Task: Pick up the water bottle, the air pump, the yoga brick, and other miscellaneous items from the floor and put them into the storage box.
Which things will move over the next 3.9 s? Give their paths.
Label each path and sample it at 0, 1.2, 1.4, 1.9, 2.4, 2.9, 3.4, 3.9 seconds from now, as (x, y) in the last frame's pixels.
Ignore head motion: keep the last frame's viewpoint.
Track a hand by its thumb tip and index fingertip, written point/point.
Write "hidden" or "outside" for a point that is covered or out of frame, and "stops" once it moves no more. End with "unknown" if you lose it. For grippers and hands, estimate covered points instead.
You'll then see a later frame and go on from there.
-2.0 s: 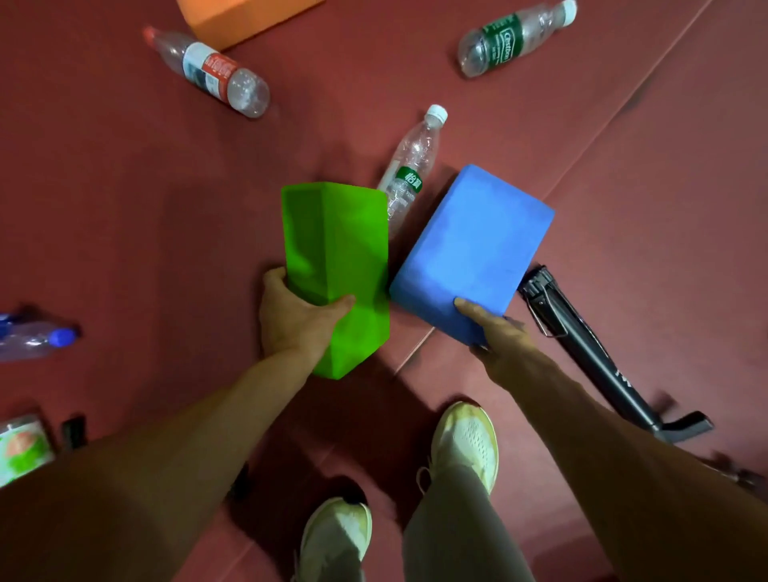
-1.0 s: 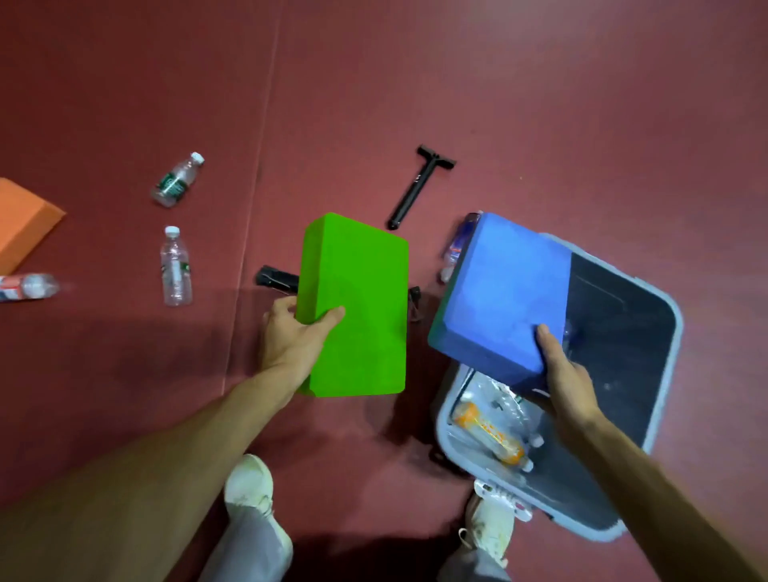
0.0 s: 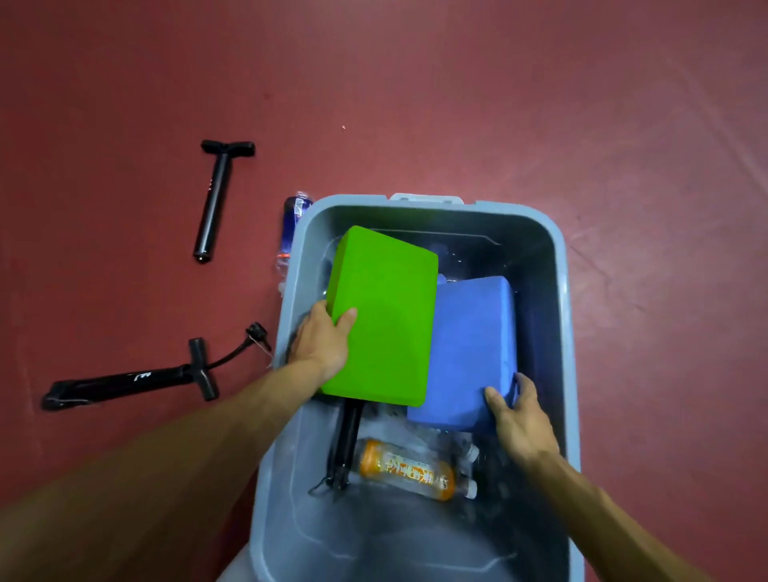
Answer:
green yoga brick: (382, 317) (367, 330) stops
blue yoga brick: (466, 352) (447, 348) stops
black air pump with hose: (134, 383) (134, 383) (134, 383) (134, 383) (141, 380) (168, 343) (177, 335) (50, 380)
bottle with wide dark blue label: (293, 232) (293, 232) (293, 232) (293, 232) (293, 232) (297, 226) (345, 216) (212, 336)
left hand: (349, 308)/(332, 310) (26, 446)/(52, 399) outside outside (137, 398)/(133, 357) (172, 346)/(166, 330) (174, 340)/(169, 327) (16, 381)/(21, 379)
right hand: (490, 387)/(513, 372) (323, 402)/(336, 359) (98, 467)/(132, 418) outside/(2, 416) (186, 310)/(201, 298) (248, 278)/(274, 258) (302, 278)/(333, 257) (172, 382)/(182, 381)

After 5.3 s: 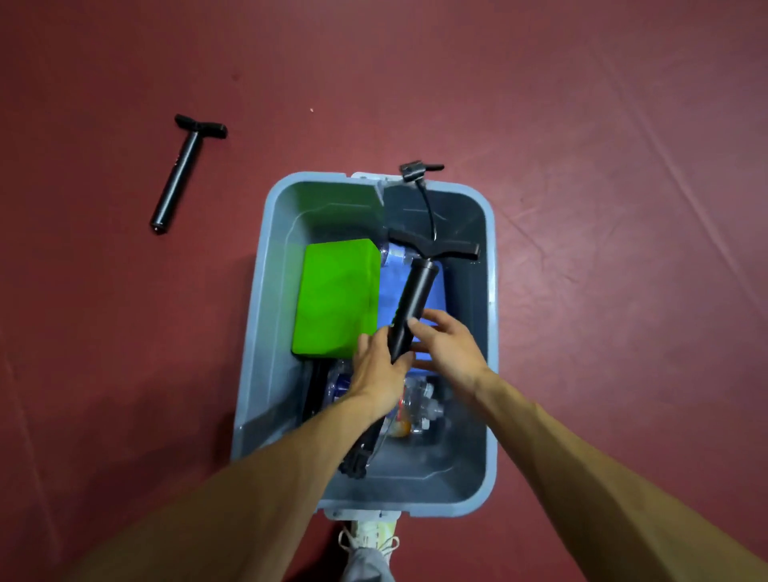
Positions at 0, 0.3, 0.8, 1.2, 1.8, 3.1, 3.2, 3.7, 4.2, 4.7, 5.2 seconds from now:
black air pump with hose: (396, 346) (413, 326) stops
small black hand pump: (181, 173) (181, 173) (181, 173) (181, 173) (181, 173) outside outside outside outside (254, 408) (460, 399)
tall clear bottle with green label: outside outside outside outside outside outside outside outside outside outside (295, 356)
left hand: (410, 351)/(399, 330) (403, 362)/(395, 332) (176, 376)/(198, 349) outside outside outside outside outside outside outside (273, 449)/(236, 427)
right hand: (411, 323)/(407, 315) (448, 339)/(449, 328) (296, 342)/(296, 334) outside outside outside/(5, 309) outside outside outside outside/(255, 507) (434, 496)/(464, 455)

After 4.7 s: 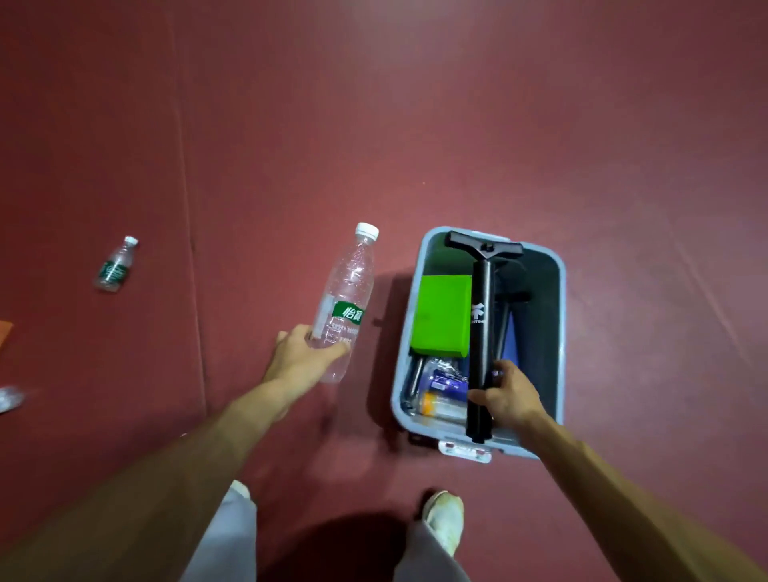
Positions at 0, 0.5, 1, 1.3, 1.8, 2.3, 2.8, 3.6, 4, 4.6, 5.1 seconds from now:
small black hand pump: (481, 330) (551, 366) (509, 336) (495, 327) stops
tall clear bottle with green label: (344, 304) (443, 334) (470, 321) (476, 339) stops
black air pump with long hose: hidden hidden hidden hidden hidden outside outside outside (125, 581) (169, 543) outside
left hand: (354, 342)/(330, 337) (468, 362)/(435, 356) (488, 336)/(455, 321) (486, 338)/(466, 329) (365, 362)/(360, 354) outside outside outside outside outside outside
right hand: (466, 398)/(480, 373) (541, 411)/(554, 398) (527, 376)/(532, 366) (521, 373)/(523, 366) (448, 363)/(444, 353) (208, 553)/(202, 548) outside outside outside/(110, 578) (149, 570)/(150, 541) outside

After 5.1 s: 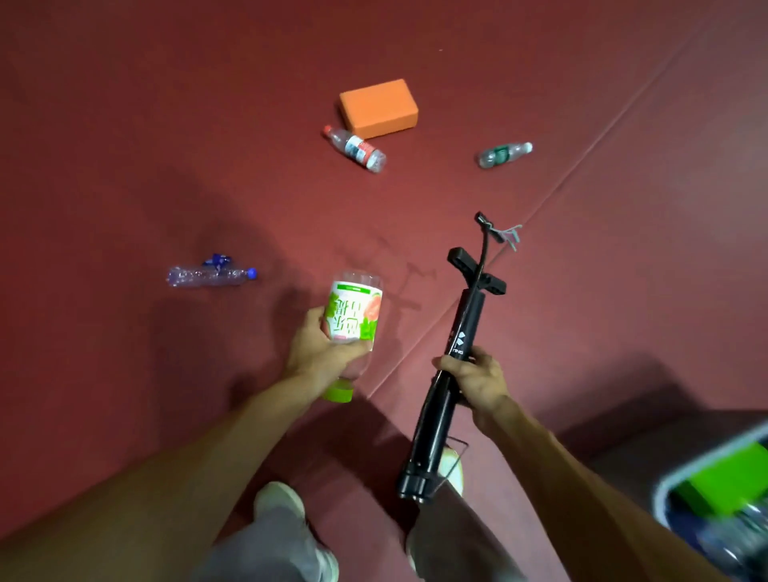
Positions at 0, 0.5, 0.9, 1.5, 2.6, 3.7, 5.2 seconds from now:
juice bottle with green cap: (350, 330) (722, 404) outside (705, 506) hidden hidden hidden
black air pump with long hose: (449, 374) outside outside outside hidden hidden hidden
clear bottle with blue cap: (211, 275) (211, 275) (211, 275) (211, 275) (211, 275) (211, 275) (313, 144)
left hand: (371, 344)/(342, 314) outside/(716, 369) outside (749, 541)/(705, 500) (479, 285)/(475, 273) (178, 209)/(180, 217) (319, 148)/(315, 150)
right hand: (433, 366)/(443, 357) outside outside outside (580, 299)/(581, 290) (257, 197)/(259, 196) (350, 161)/(362, 139)

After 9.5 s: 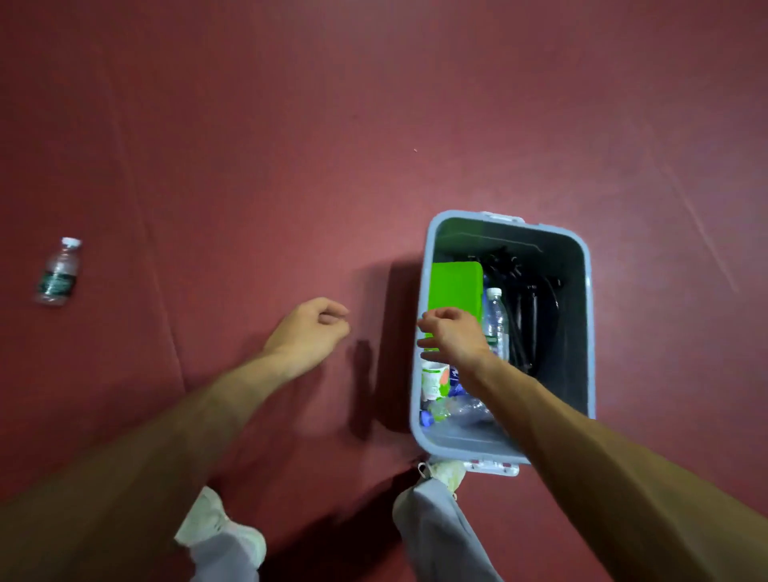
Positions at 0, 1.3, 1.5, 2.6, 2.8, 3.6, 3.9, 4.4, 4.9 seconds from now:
small clear bottle with green label: (59, 272) (59, 272) (59, 272) outside outside outside outside hidden hidden
left hand: (344, 322)/(350, 312) outside outside outside outside outside unknown
right hand: (421, 326)/(421, 323) outside outside/(36, 272) outside outside outside unknown

